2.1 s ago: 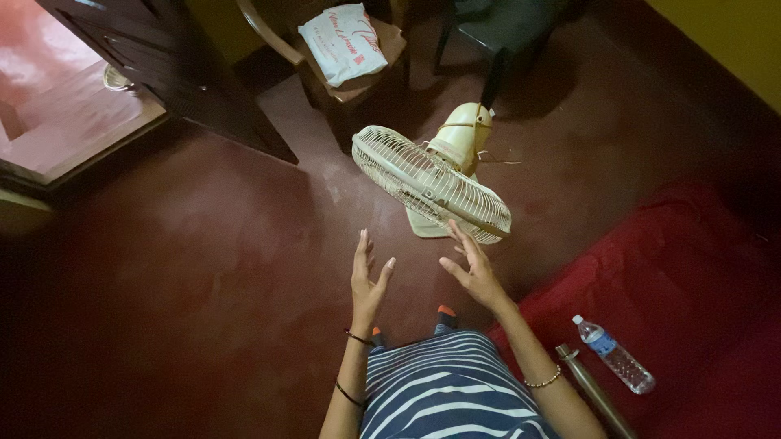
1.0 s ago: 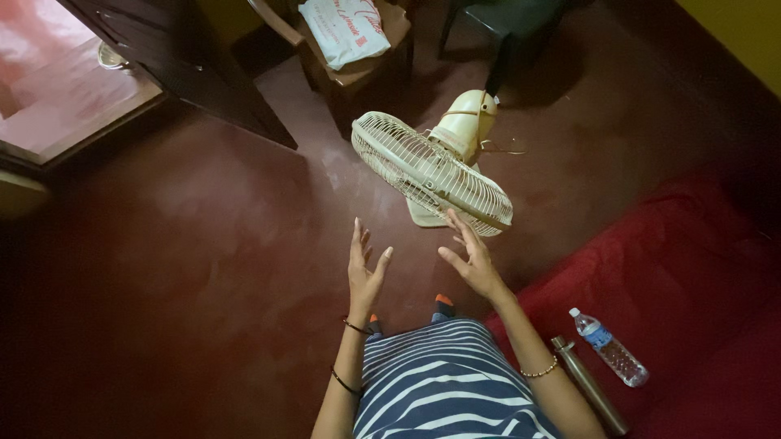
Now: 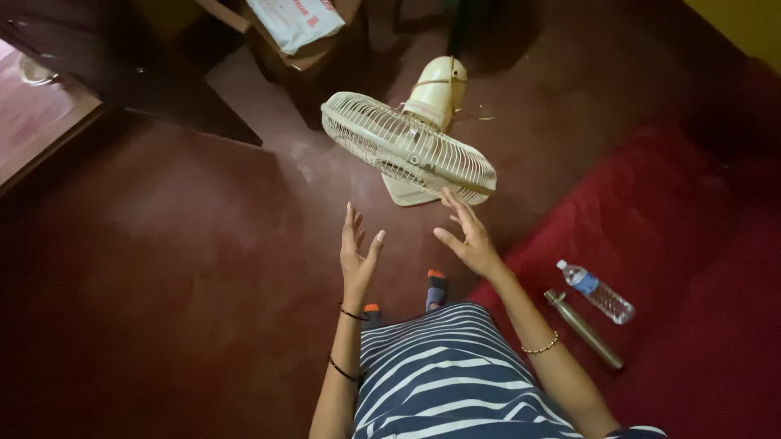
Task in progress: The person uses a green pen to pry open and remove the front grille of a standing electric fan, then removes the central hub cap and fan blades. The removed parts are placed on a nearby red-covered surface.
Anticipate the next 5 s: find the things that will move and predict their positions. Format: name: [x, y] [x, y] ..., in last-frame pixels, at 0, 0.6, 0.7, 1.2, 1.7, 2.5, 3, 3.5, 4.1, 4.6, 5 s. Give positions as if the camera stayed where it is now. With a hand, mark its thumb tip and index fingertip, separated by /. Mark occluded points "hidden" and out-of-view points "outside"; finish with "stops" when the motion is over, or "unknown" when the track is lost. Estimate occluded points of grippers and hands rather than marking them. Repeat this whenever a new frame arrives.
green pen-like screwdriver: hidden [555, 335] [555, 335] [555, 335] [555, 335] [555, 335] [555, 335] [556, 309] [567, 333] [613, 347] [659, 370]
left hand: [382, 235]/[348, 204] [395, 249]/[374, 211] [399, 250]/[377, 212] [434, 275]/[422, 232] [510, 319]/[509, 281] [549, 321]/[550, 293] [539, 316]/[541, 291] [535, 315]/[535, 291] [568, 346]/[581, 325] [620, 366]/[619, 356] [664, 386]/[666, 379]
right hand: [437, 232]/[449, 189] [443, 260]/[467, 221] [446, 262]/[472, 224] [477, 299]/[509, 269] [530, 346]/[564, 324] [557, 329]/[574, 320] [536, 334]/[551, 335] [558, 329]/[558, 324] [585, 349]/[592, 345] [666, 383]/[680, 372] outside

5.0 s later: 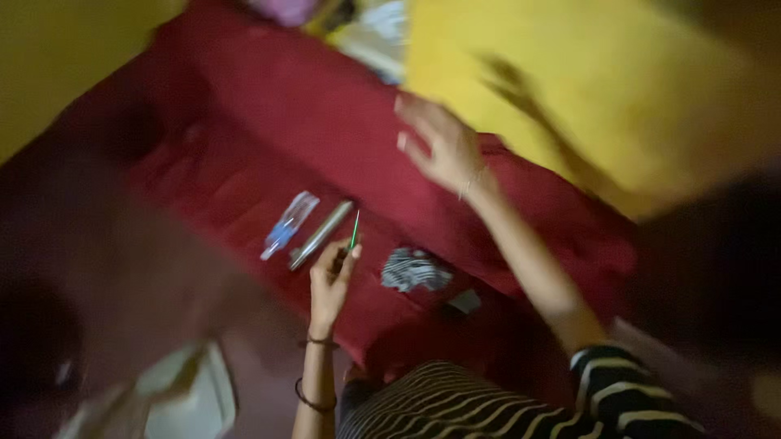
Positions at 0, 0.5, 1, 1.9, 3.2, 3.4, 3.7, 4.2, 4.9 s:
green pen-like screwdriver: [354, 234] [392, 226] [370, 226] [215, 345] [201, 334] [192, 344] [174, 344] [173, 353] [173, 352]
left hand: [357, 249]/[357, 238] [403, 243]/[407, 233] [380, 236]/[383, 225] [167, 388]/[166, 380] [137, 387]/[137, 384] [137, 390]/[142, 382] [116, 425]/[110, 425] [126, 418]/[117, 430] [119, 401]/outside
right hand: [402, 141]/[404, 106] [569, 59]/[607, 29] [548, 74]/[593, 27] [200, 354]/[178, 341] [139, 366]/[117, 367] [132, 363]/[112, 368] [126, 359]/[106, 360] [133, 362]/[112, 364] [139, 360]/[118, 363]

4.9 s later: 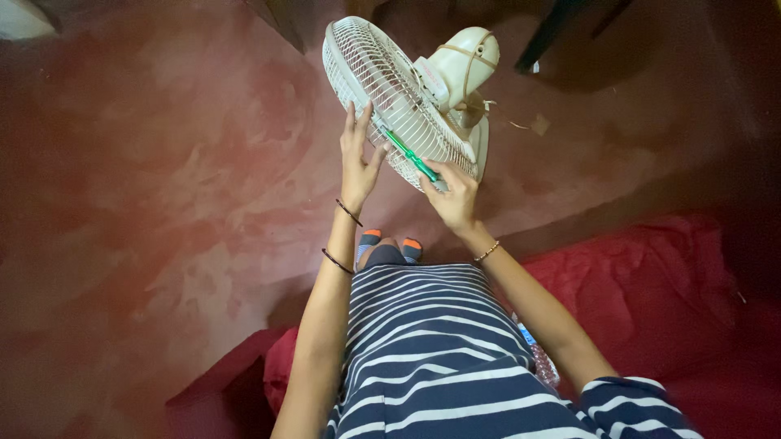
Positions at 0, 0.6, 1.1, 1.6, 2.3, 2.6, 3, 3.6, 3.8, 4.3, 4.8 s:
green pen-like screwdriver: [409, 154] [407, 159] [396, 161] [405, 151] [407, 155] [410, 152] [405, 152] [410, 152] [408, 151] [413, 159] [416, 171]
left hand: [391, 145]/[367, 105] [387, 145]/[365, 106] [387, 150]/[368, 105] [391, 146]/[369, 106] [392, 147]/[369, 106] [394, 149]/[371, 108] [394, 148]/[372, 109] [397, 149]/[375, 109] [397, 150]/[374, 110] [401, 152]/[378, 113] [400, 160]/[379, 120]
right hand: [421, 173]/[426, 159] [417, 177]/[417, 167] [409, 181]/[397, 181] [420, 159]/[404, 167] [411, 167]/[414, 150] [412, 157]/[415, 152] [411, 165]/[400, 174] [417, 157]/[407, 171] [418, 162]/[407, 173] [415, 165]/[420, 166] [418, 173]/[410, 178]

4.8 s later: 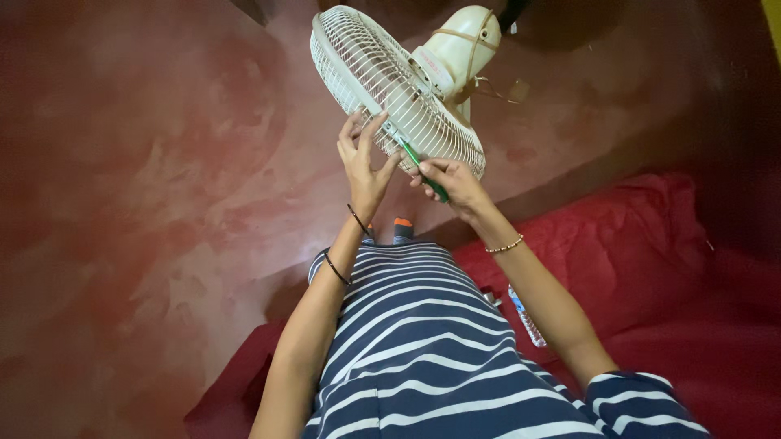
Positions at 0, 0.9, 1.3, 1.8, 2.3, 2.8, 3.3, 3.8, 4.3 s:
green pen-like screwdriver: [420, 165] [421, 158] stops
right hand: [423, 167]/[414, 172] [428, 158]/[416, 162] [423, 160]/[420, 155] [424, 164]/[423, 160] [422, 162]/[413, 165] [418, 161]/[428, 159] [425, 163]/[422, 165] stops

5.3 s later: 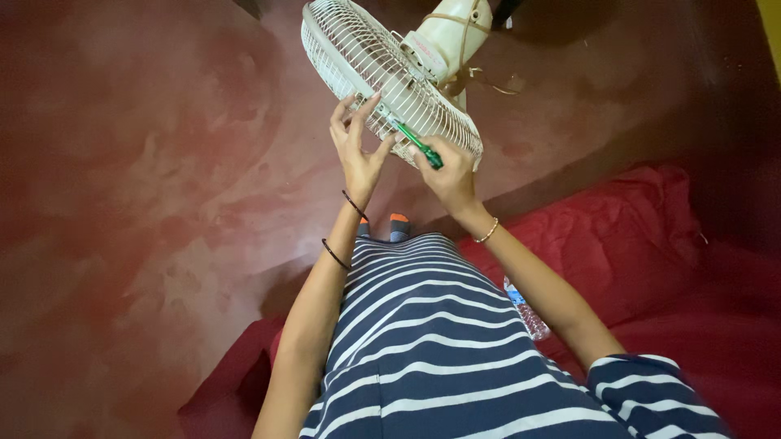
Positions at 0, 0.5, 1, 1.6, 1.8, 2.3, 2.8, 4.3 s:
right hand: [414, 149]/[419, 145] [429, 141]/[421, 152] [421, 150]/[428, 146] [424, 151]/[430, 143] [422, 151]/[430, 143] [423, 148]/[427, 143] [423, 149]/[422, 161] [429, 147]/[422, 152]

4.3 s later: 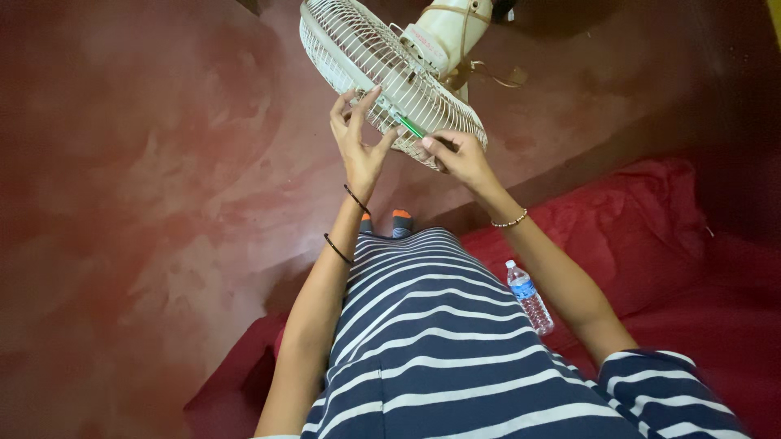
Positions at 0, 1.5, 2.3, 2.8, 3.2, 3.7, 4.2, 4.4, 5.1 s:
right hand: [428, 142]/[421, 146] [423, 146]/[430, 139] [426, 147]/[426, 150] [429, 145]/[428, 146] [422, 149]/[436, 140] [424, 147]/[428, 138] stops

